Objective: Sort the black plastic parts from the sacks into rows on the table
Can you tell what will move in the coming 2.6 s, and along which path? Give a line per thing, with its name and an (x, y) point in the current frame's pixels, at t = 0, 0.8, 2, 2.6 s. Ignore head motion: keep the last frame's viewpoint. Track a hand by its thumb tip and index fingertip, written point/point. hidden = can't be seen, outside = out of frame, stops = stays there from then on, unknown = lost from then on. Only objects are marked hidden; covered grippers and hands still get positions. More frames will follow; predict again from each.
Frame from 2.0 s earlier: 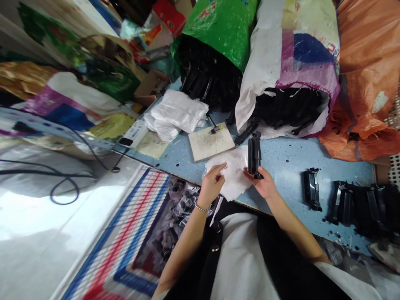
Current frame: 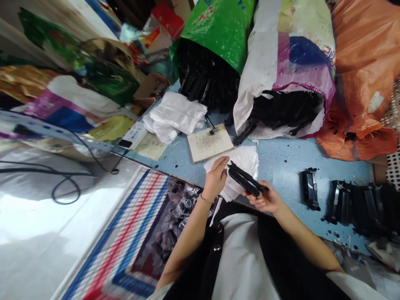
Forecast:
black plastic part: (245, 179) (239, 186) hidden hidden
black plastic part: (311, 188) (311, 188) (289, 167) (248, 180)
left hand: (224, 171)/(232, 159) (240, 200)/(255, 190) (233, 172)/(237, 171) (230, 179)/(237, 164)
right hand: (259, 180)/(247, 191) (245, 208)/(242, 190) (286, 179)/(292, 177) (257, 182)/(249, 187)

